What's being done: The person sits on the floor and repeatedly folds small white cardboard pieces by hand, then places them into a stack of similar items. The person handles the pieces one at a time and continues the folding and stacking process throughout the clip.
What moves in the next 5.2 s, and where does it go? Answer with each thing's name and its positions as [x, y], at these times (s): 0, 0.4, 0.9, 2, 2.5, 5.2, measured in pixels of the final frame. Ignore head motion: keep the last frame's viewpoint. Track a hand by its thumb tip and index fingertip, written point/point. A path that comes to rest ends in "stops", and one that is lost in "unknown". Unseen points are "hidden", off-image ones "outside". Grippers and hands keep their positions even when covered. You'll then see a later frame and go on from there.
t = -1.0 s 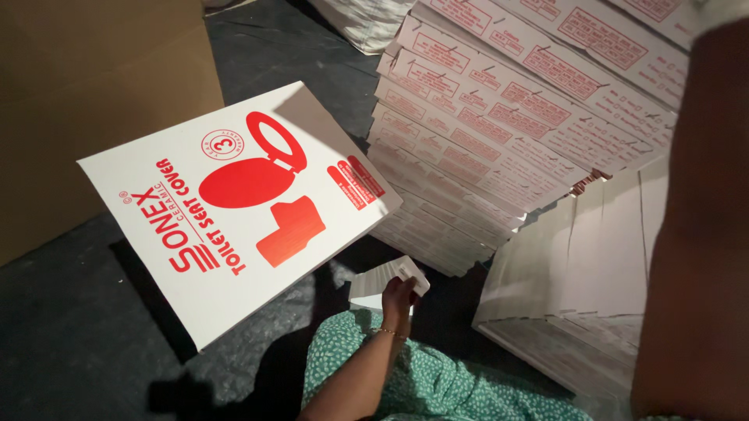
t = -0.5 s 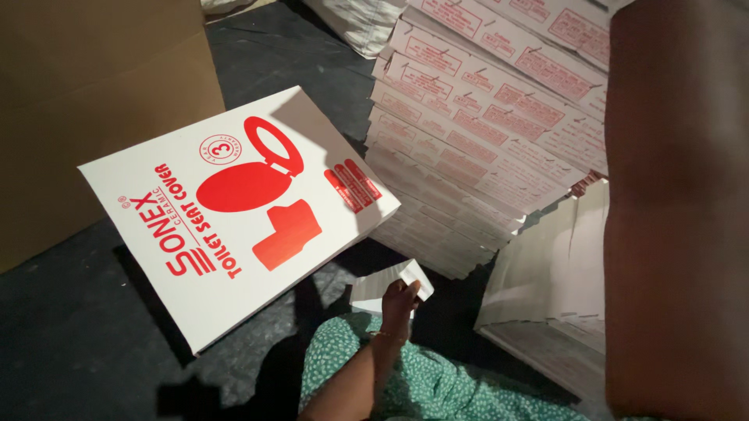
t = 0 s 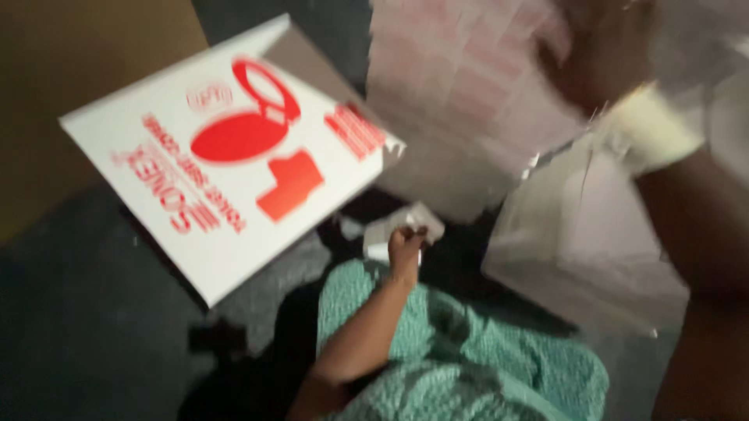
white paper label strip: [400, 229] [409, 209] [414, 210] [431, 212] [426, 214] [404, 223]
left hand: [423, 225]/[418, 230] [437, 210]/[433, 212] [431, 213]/[441, 212] [444, 221]/[445, 212] [447, 219]/[443, 225] [434, 213]/[434, 220]
right hand: [543, 43]/outside [445, 228]/[447, 219] [442, 228]/[444, 217] [453, 238]/[453, 227] [457, 225]/[462, 216] [595, 23]/outside

